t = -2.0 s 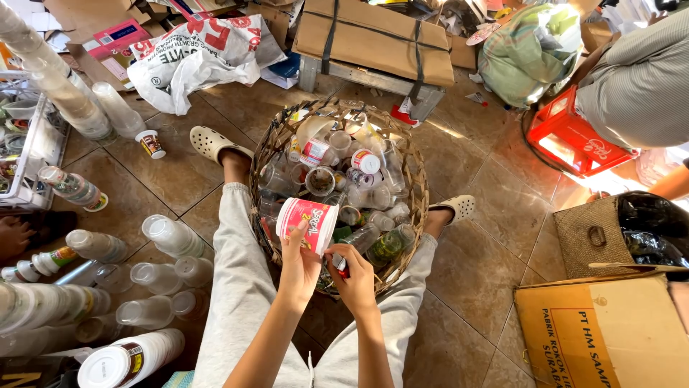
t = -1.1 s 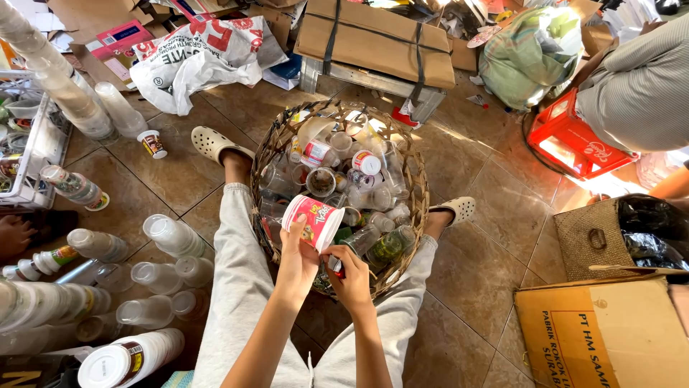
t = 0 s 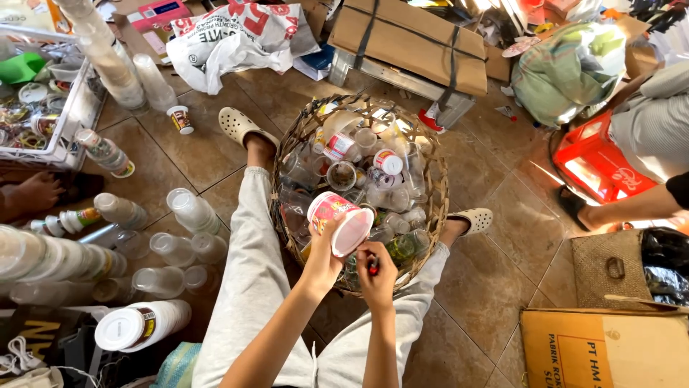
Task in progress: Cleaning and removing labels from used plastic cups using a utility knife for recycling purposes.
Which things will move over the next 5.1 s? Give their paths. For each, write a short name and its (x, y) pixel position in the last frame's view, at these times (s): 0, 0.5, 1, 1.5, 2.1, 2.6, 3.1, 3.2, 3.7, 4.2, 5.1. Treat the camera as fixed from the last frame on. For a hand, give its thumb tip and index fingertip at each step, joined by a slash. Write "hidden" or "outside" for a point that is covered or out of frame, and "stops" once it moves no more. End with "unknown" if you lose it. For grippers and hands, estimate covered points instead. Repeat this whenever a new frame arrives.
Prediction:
pink and white plastic cup: (340, 222) (340, 220) (334, 221) (356, 229) (351, 211) (362, 220) (364, 229) (354, 223) (306, 215) (323, 211) (366, 237)
red utility knife: (372, 263) (361, 271) (359, 271) (370, 273) (386, 272) (375, 288) (401, 279) (411, 276) (362, 266) (374, 258) (384, 299)
left hand: (341, 212)/(325, 214) (347, 220)/(327, 217) (349, 218)/(321, 217) (355, 232)/(342, 223) (324, 208)/(357, 200) (353, 228)/(364, 205) (364, 242)/(358, 209) (353, 234)/(351, 209) (300, 217)/(290, 196) (317, 211)/(309, 194) (359, 262)/(349, 211)
right hand: (361, 252)/(359, 250) (340, 259)/(341, 254) (339, 259)/(341, 259) (355, 272)/(357, 261) (375, 274)/(385, 256) (362, 284)/(362, 266) (390, 267)/(391, 258) (402, 271)/(406, 255) (354, 266)/(356, 271) (360, 253)/(361, 251) (382, 267)/(397, 240)

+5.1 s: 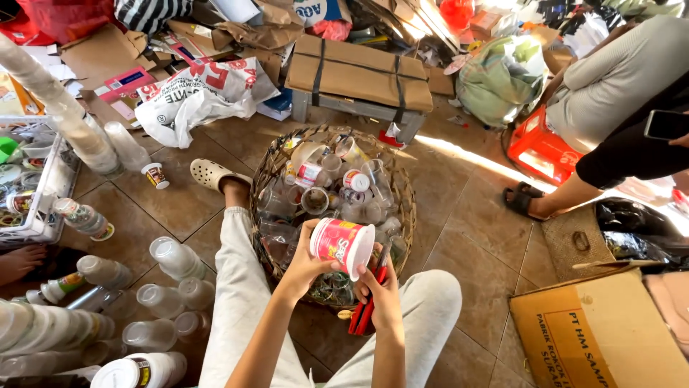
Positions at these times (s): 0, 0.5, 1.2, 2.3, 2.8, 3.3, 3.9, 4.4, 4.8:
pink and white plastic cup: (342, 246) (363, 256) (385, 259) (378, 207) (376, 203) (371, 206) (364, 200) (369, 206) (365, 198)
red utility knife: (368, 301) (396, 298) (416, 303) (404, 244) (399, 240) (402, 225) (389, 233) stops
clear plastic container of label scraps: (334, 288) (334, 288) (338, 281) (345, 273) (352, 254) stops
left hand: (338, 269)/(323, 225) (346, 276)/(339, 240) (338, 298)/(339, 298) (358, 271)/(352, 252) (373, 231)/(365, 178) (373, 225)/(377, 186) (366, 220)/(366, 180) (369, 226)/(371, 185) (367, 217)/(365, 179)
right hand: (361, 271)/(372, 245) (386, 266)/(389, 248) (410, 271)/(411, 255) (393, 213)/(398, 205) (391, 214)/(394, 205) (394, 218)/(398, 206) (381, 228)/(381, 228) (381, 224)/(378, 220) (377, 225)/(374, 223)

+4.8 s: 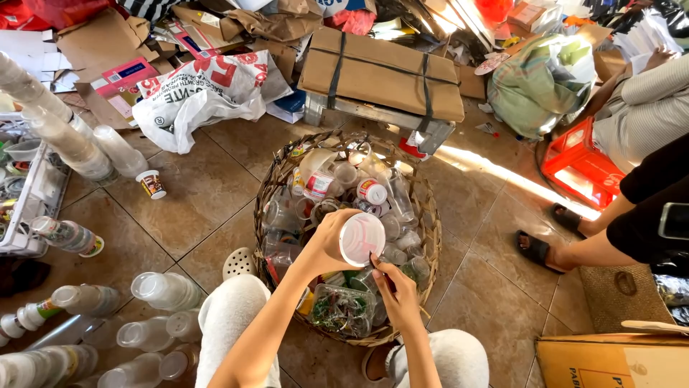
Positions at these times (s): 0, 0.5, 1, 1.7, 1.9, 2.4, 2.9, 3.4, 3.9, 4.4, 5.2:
pink and white plastic cup: (361, 239) (362, 241) (359, 240) (354, 239) (355, 244) (354, 240) (359, 246) (357, 246) (357, 247) (355, 252) (332, 228)
left hand: (362, 262)/(361, 215) (365, 261)/(365, 218) (359, 263)/(361, 216) (358, 262)/(355, 215) (364, 269)/(356, 218) (358, 265)/(355, 212) (361, 272)/(360, 220) (361, 274)/(361, 221) (363, 274)/(363, 223) (360, 279)/(363, 228) (336, 244)/(336, 205)
right hand: (375, 274)/(372, 268) (374, 273)/(372, 263) (373, 274)/(372, 269) (371, 276)/(368, 266) (372, 279)/(368, 278) (375, 276)/(368, 262) (381, 269)/(375, 255) (382, 272)/(374, 259) (382, 276)/(375, 264) (377, 277)/(371, 264) (368, 280)/(366, 258)

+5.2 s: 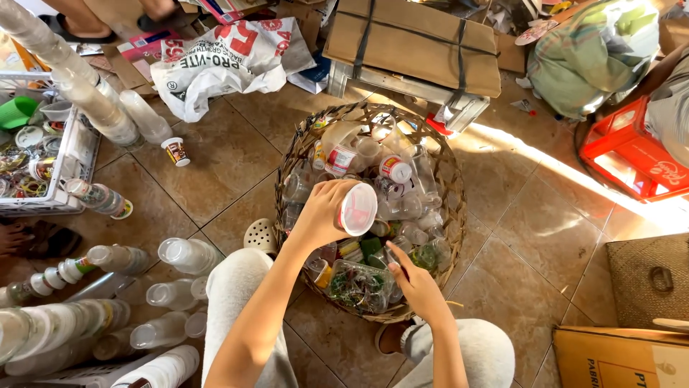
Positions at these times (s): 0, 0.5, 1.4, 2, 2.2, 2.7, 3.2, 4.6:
pink and white plastic cup: (355, 209) (355, 210) (356, 210) (360, 215) (364, 220) (374, 225) (391, 236) (382, 263)
red utility knife: (398, 265) (406, 270) (413, 263) (412, 264) (413, 263) (423, 261) (396, 278) (398, 273)
left hand: (358, 226)/(361, 186) (358, 225)/(362, 187) (359, 229)/(363, 188) (359, 232)/(366, 191) (364, 230)/(371, 194) (377, 234)/(378, 197) (397, 244)/(401, 208) (375, 284)/(394, 240)
right hand: (390, 264)/(389, 241) (399, 266)/(388, 247) (402, 260)/(397, 240) (400, 261)/(395, 247) (402, 259)/(397, 244) (414, 252)/(415, 232) (382, 273)/(382, 262) (384, 266)/(377, 258)

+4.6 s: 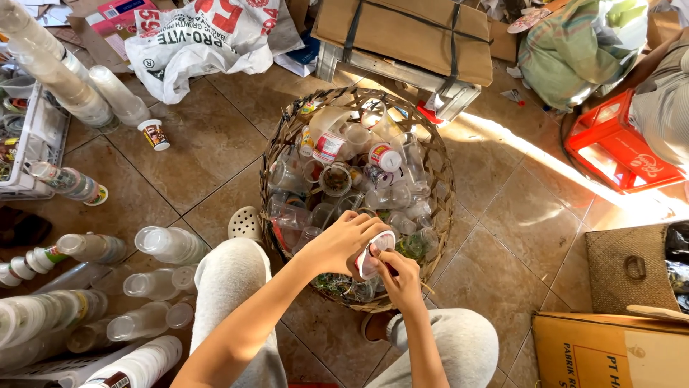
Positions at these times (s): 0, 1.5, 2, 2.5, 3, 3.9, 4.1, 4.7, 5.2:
pink and white plastic cup: (372, 255) (376, 251) (377, 247) (378, 245) (376, 247) (374, 250) (371, 256) (371, 217) (368, 219)
red utility knife: (389, 266) (390, 265) (388, 260) (393, 262) (394, 259) (393, 258) (398, 258) (412, 268) (403, 259)
left hand: (364, 277)/(385, 233) (368, 267)/(386, 229) (366, 263)/(384, 227) (366, 260)/(385, 223) (366, 260)/(383, 226) (365, 266)/(381, 229) (362, 268)/(381, 233) (377, 239)/(377, 190) (382, 241)/(371, 191)
right hand: (374, 259)/(367, 251) (377, 256)/(373, 248) (377, 250)/(374, 240) (382, 252)/(377, 240) (383, 250)/(378, 239) (381, 247)/(377, 237) (388, 240)/(380, 235) (421, 239)/(414, 227) (392, 251)/(387, 241)

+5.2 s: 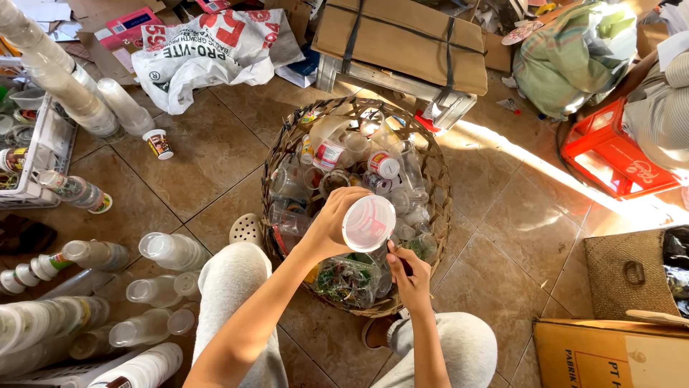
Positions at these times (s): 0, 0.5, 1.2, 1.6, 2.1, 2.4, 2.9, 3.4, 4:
red utility knife: (403, 263) (402, 265) (413, 263) (419, 266) (398, 267) (396, 265) (406, 259) (406, 255) (397, 264)
left hand: (381, 245)/(370, 195) (374, 255)/(374, 202) (378, 273)/(373, 204) (375, 250)/(368, 176) (370, 236)/(378, 197) (378, 237)/(373, 198) (382, 246)/(364, 198) (379, 254)/(366, 197) (373, 248)/(361, 201)
right hand: (391, 255)/(387, 245) (390, 252)/(386, 241) (406, 260)/(401, 250) (412, 259)/(408, 245) (383, 257)/(382, 243) (383, 255)/(382, 243) (395, 251)/(390, 244) (394, 245)/(390, 244) (384, 255)/(383, 264)

